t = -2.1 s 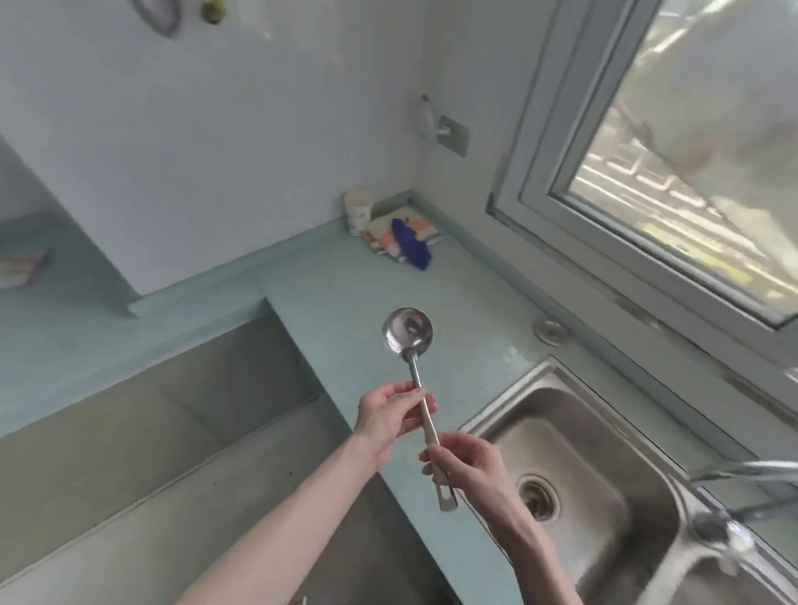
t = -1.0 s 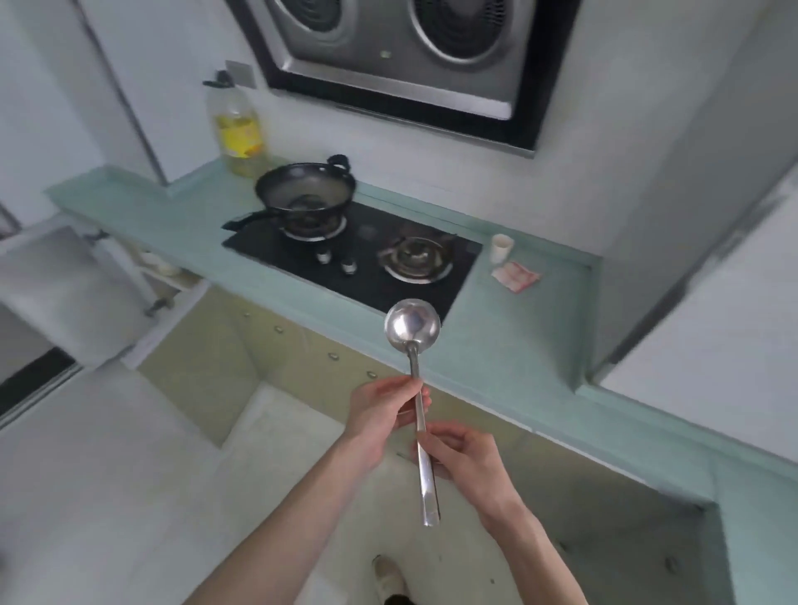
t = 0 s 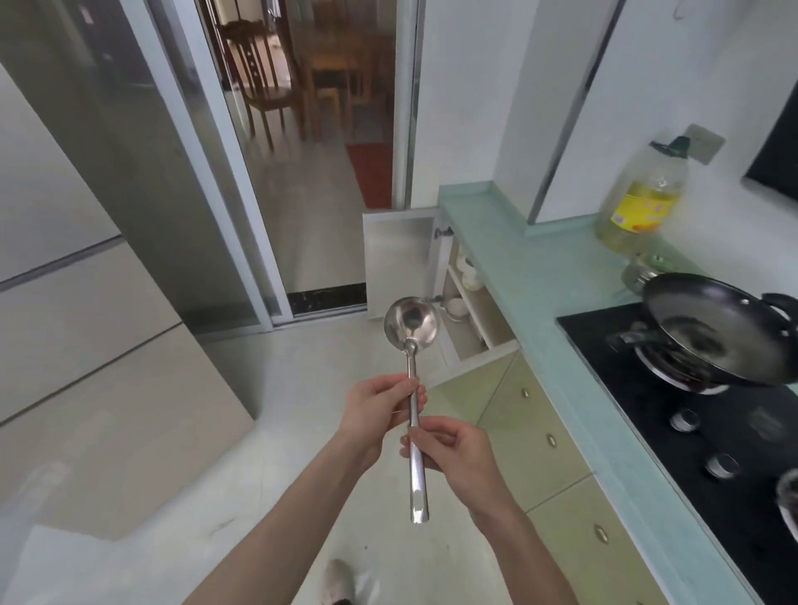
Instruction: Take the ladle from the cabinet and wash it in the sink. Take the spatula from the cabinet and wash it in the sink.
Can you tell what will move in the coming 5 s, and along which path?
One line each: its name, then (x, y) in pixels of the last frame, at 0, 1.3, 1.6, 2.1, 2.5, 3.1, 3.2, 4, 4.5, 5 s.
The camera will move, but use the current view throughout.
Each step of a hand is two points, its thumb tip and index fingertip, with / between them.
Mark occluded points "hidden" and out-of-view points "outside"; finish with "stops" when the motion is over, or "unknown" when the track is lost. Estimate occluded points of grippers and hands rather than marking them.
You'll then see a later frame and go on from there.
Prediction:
steel ladle: (413, 380) (429, 208) (466, 211) (525, 227) (564, 256) (582, 288) (582, 290) (588, 292) stops
left hand: (415, 385)/(419, 389) (426, 203)/(428, 205) (463, 205)/(466, 206) (521, 218)/(524, 218) (561, 245)/(563, 244) (580, 280)/(583, 279) (581, 281)/(584, 281) (583, 280)/(585, 280) (526, 250)/(535, 248) (458, 243)/(465, 242)
right hand: (415, 432)/(411, 428) (417, 215)/(414, 213) (451, 213)/(447, 212) (505, 217)/(506, 216) (543, 246)/(547, 246) (568, 280)/(570, 279) (568, 282)/(570, 282) (566, 284)/(572, 292) (530, 258)/(550, 264) (464, 257)/(480, 263)

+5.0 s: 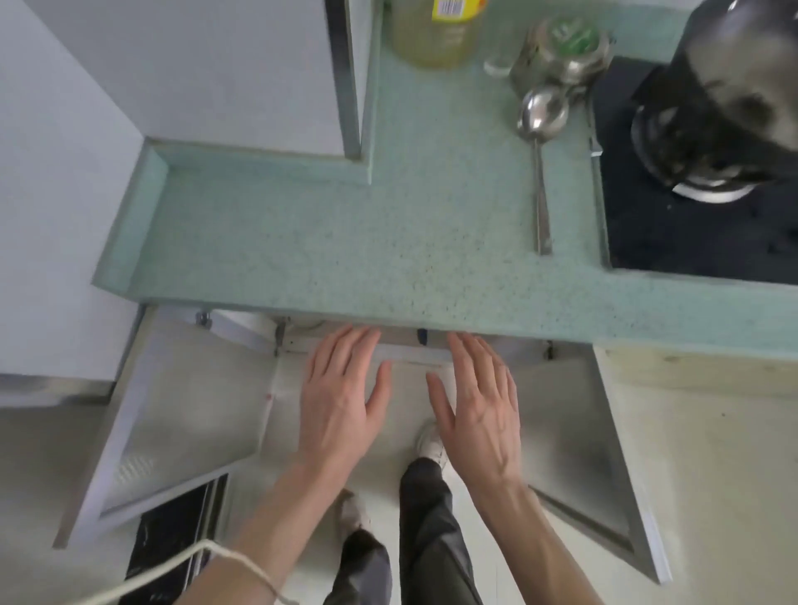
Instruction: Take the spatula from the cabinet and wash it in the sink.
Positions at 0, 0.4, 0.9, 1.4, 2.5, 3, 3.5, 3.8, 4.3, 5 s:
steel spatula with blue handle: (423, 336) (423, 336) (423, 336) (416, 305) (371, 395) (339, 425) (412, 483) (686, 571) outside outside
left hand: (379, 360)/(369, 334) (374, 399)/(364, 382) (379, 381)/(370, 371) (377, 362)/(369, 351) (365, 400)/(369, 403) (350, 424)/(357, 424) (420, 467)/(436, 466) (656, 543)/(662, 542) outside outside
right hand: (439, 373)/(458, 338) (427, 412)/(441, 391) (421, 375)/(434, 362) (413, 334)/(428, 329) (404, 432)/(404, 423) (406, 458)/(400, 435) (525, 571)/(527, 602) outside outside outside

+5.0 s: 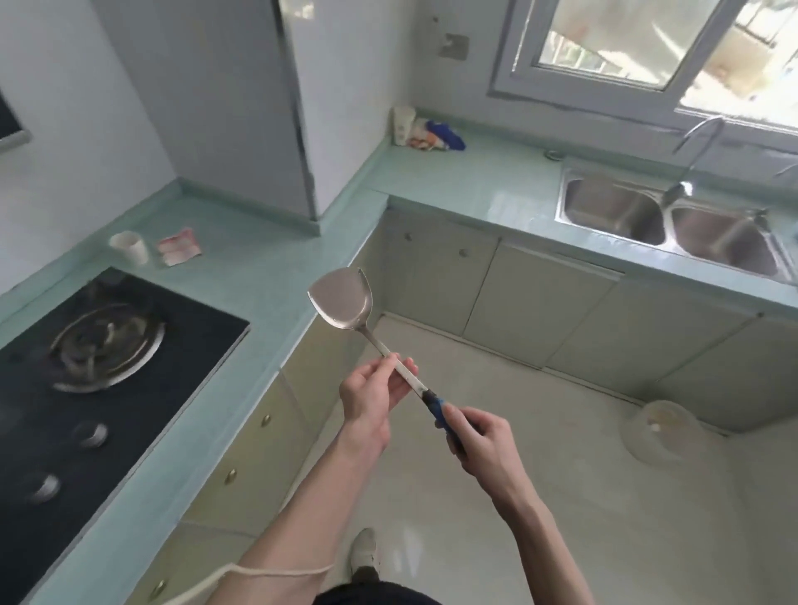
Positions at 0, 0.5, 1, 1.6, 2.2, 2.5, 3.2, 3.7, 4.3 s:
steel spatula with blue handle: (388, 355) (509, 272) (627, 231) (653, 204) (644, 194) (649, 206) (673, 204) (678, 206) (687, 191)
left hand: (396, 361)/(399, 361) (512, 281)/(514, 284) (624, 242)/(628, 245) (652, 216)/(649, 220) (648, 202)/(641, 209) (658, 206)/(648, 212) (682, 204)/(675, 209) (685, 203)/(676, 208) (646, 182)/(648, 187)
right hand: (446, 407)/(441, 436) (545, 315)/(535, 339) (665, 262)/(654, 281) (684, 220)/(675, 242) (675, 204)/(673, 215) (697, 199)/(691, 212) (688, 183)/(679, 192) (698, 187)/(698, 203) (716, 188)/(725, 203)

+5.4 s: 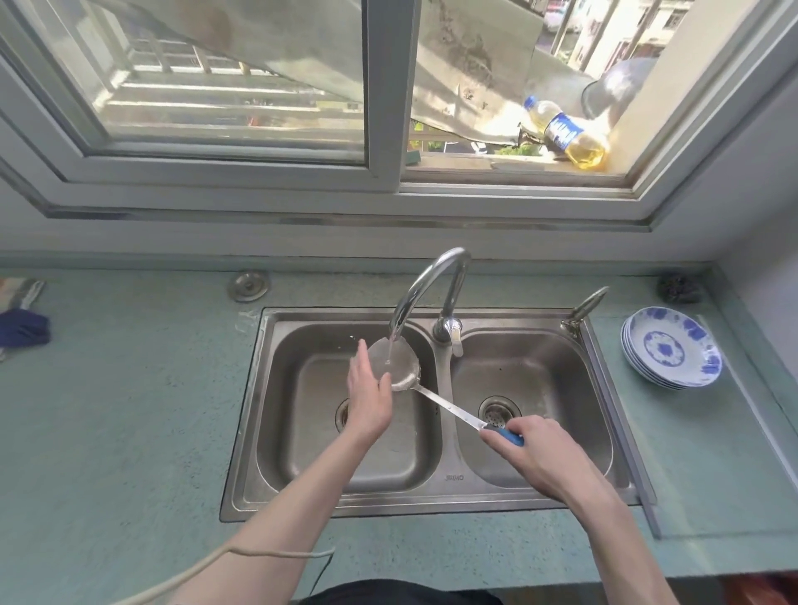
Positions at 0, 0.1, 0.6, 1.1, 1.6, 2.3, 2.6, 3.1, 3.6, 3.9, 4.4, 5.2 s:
steel spatula with blue handle: (445, 404) (445, 402) (431, 397) (429, 393) (423, 401) (425, 403) (432, 402) (440, 405) (424, 388) (416, 374) (396, 359) (386, 340)
left hand: (385, 375)/(362, 346) (385, 374)/(365, 339) (392, 400)/(400, 350) (396, 406)/(401, 351) (380, 414)/(381, 361) (380, 392)/(379, 341) (374, 385)/(386, 336) (359, 333)/(360, 368) (398, 353)/(402, 357) (402, 351)/(415, 355) (381, 336)/(396, 341) (398, 347)/(405, 348)
right hand: (483, 425)/(517, 454) (482, 424)/(517, 452) (466, 417)/(503, 446) (463, 414)/(494, 445) (454, 418)/(488, 446) (459, 420)/(494, 449) (465, 421)/(496, 453) (477, 428)/(511, 460) (462, 417)/(494, 448) (453, 407)/(480, 437) (430, 393)/(455, 421) (416, 373)/(427, 399)

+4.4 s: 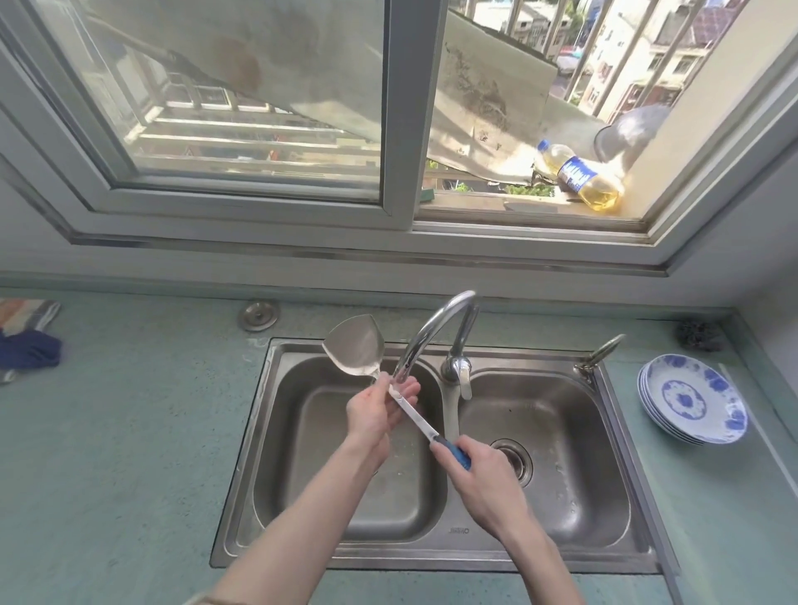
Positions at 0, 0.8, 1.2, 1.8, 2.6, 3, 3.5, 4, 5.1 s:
steel spatula with blue handle: (403, 402) (393, 381) (387, 376) (384, 369) (397, 392) (386, 382) (384, 396) (392, 390) (395, 380)
left hand: (388, 376)/(403, 381) (405, 388)/(413, 389) (403, 385)/(408, 386) (410, 391)/(417, 396) (365, 361)/(365, 366) (420, 400)/(422, 403) (388, 388)/(395, 392) (396, 387)/(402, 391) (406, 385)/(411, 386)
right hand: (437, 442)/(462, 473) (422, 419)/(433, 447) (427, 408)/(429, 442) (422, 401)/(432, 435) (444, 429)/(457, 462) (429, 415)/(438, 451) (431, 429)/(443, 465) (433, 421)/(444, 456) (436, 411)/(444, 446)

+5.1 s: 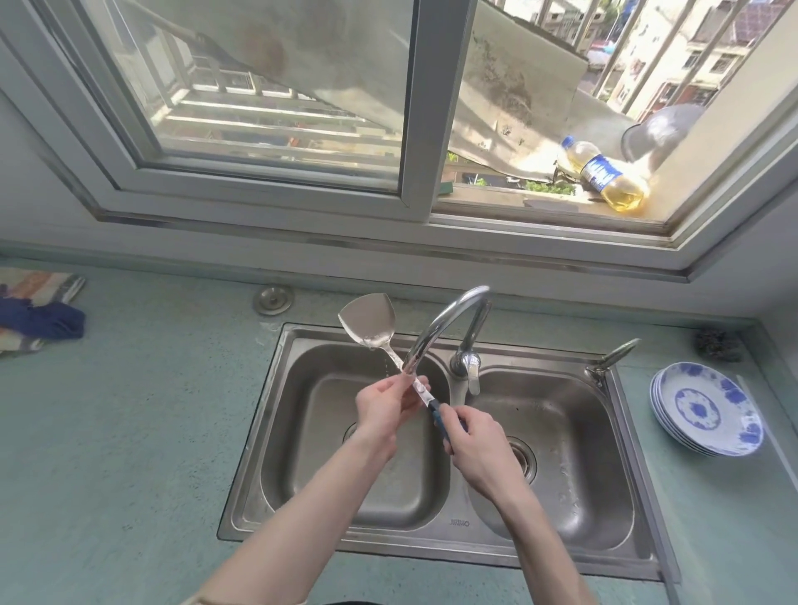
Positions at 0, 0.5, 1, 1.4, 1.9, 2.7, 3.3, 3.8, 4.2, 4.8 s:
steel spatula with blue handle: (404, 371) (397, 375) (403, 376) (395, 374) (418, 399) (454, 416) (454, 429) (452, 436) (442, 431) (440, 427)
left hand: (415, 376)/(419, 378) (405, 373)/(411, 377) (413, 378)/(418, 378) (402, 372)/(408, 374) (380, 360)/(376, 363) (392, 378)/(389, 395) (373, 373)/(384, 401) (394, 405)/(380, 371) (387, 412)/(388, 361) (398, 439)/(404, 384)
right hand: (443, 404)/(450, 438) (430, 406)/(432, 437) (437, 406)/(442, 439) (429, 408)/(434, 441) (470, 432)/(482, 472) (505, 437)/(527, 466) (506, 453)/(538, 482) (498, 457)/(528, 485) (485, 455)/(518, 487) (484, 447)/(510, 480)

